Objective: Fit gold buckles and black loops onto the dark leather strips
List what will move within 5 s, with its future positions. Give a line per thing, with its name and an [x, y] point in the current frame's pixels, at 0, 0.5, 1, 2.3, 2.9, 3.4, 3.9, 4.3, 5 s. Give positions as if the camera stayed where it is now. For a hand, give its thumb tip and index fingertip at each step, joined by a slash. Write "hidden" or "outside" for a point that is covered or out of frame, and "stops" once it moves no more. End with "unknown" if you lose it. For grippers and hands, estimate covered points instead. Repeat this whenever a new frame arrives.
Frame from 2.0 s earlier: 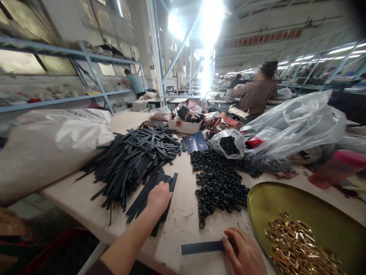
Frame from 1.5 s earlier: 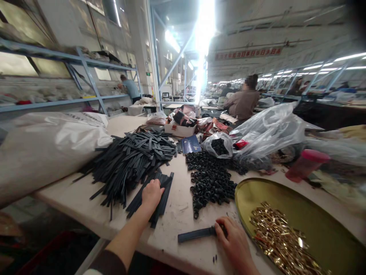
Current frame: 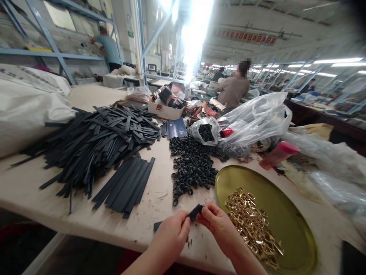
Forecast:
dark leather strip: [191, 217] [206, 240] [200, 232] [184, 229] [191, 253] [198, 250] [200, 254] [193, 240] [179, 212]
small black loop: [200, 209] [212, 239] hidden [182, 231] hidden hidden hidden hidden hidden
gold buckle: hidden hidden hidden [197, 241] [196, 251] [194, 249] [192, 252] [187, 241] hidden
left hand: [190, 219]/[192, 229] [199, 239]/[199, 236] [197, 236]/[199, 241] [197, 234]/[194, 237] [198, 259]/[200, 262] [199, 254]/[198, 262] [198, 258]/[192, 267] [193, 248]/[187, 244] [181, 213]/[180, 220]
right hand: [201, 208]/[204, 215] [201, 246]/[200, 241] [235, 200]/[229, 201] [200, 246]/[198, 246] [202, 250]/[199, 243] [205, 238]/[202, 251] [198, 253]/[200, 257] [192, 241]/[192, 249] [194, 199]/[192, 209]

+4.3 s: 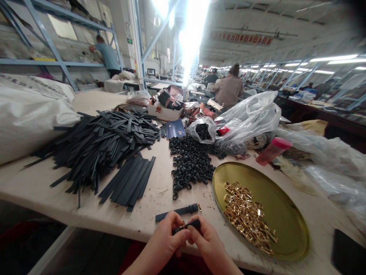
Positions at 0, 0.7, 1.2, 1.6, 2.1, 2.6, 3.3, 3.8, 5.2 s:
dark leather strip: [190, 226] [178, 205] [180, 216] [180, 217] [161, 210] [157, 210] [152, 208] [165, 212] [174, 238]
small black loop: hidden [190, 196] [190, 209] [190, 215] [184, 193] [176, 197] [162, 191] stops
small black loop: hidden hidden hidden hidden hidden hidden [174, 196] [175, 205] [180, 234]
left hand: [190, 233]/[185, 230] [180, 204]/[179, 211] [182, 217]/[181, 226] [188, 222]/[185, 223] [165, 211]/[165, 215] [160, 210]/[160, 215] [152, 208]/[153, 215] [165, 214]/[168, 221] [182, 235]/[180, 234]
right hand: [189, 226]/[189, 234] [192, 191]/[190, 201] [195, 208]/[193, 212] [191, 216]/[186, 225] [184, 194]/[187, 198] [182, 193]/[184, 197] [176, 197]/[175, 202] [175, 202]/[174, 208] [185, 236]/[178, 240]

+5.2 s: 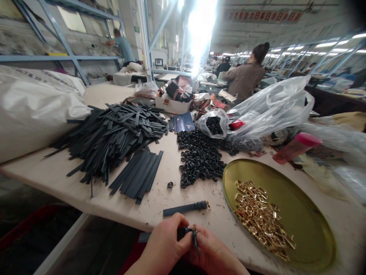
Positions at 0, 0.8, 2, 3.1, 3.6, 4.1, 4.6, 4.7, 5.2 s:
dark leather strip: [182, 234] [196, 244] [190, 205] [185, 218] stops
dark leather strip: hidden hidden hidden hidden [137, 175] [153, 191] [181, 260] [192, 238] [195, 235]
gold buckle: [194, 231] [198, 238] hidden hidden hidden hidden [213, 218] stops
small black loop: [170, 185] [170, 185] [170, 185] [170, 185] [168, 185] [187, 194] [207, 220] [198, 229] [198, 232]
small black loop: [188, 231] [194, 246] hidden hidden hidden hidden hidden hidden [206, 217]
left hand: [190, 233]/[188, 231] [199, 260]/[200, 251] [186, 199]/[185, 199] [148, 175]/[145, 172] [143, 172]/[142, 172] [156, 186]/[163, 184] [189, 256]/[197, 251] [197, 243]/[199, 253] [197, 239]/[197, 252]
right hand: [194, 234]/[186, 237] [203, 241]/[199, 244] [197, 196]/[193, 195] [195, 199]/[190, 195] [171, 185]/[168, 189] [188, 191]/[186, 186] [211, 221]/[208, 216] [205, 229]/[200, 222] [198, 233]/[195, 229]

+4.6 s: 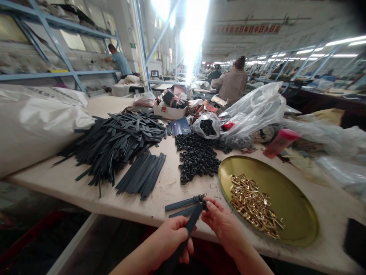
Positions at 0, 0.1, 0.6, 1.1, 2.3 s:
dark leather strip: [183, 237] [192, 219] [194, 218] [193, 205] [202, 223]
small black loop: [204, 205] [197, 212] [197, 216] hidden hidden
left hand: [190, 233]/[196, 229] [196, 222]/[198, 230] [196, 221]/[197, 232] unknown
right hand: [206, 203]/[204, 202] [202, 209]/[198, 207] [197, 216]/[194, 214] [205, 197]/[201, 197] [208, 221]/[202, 217]

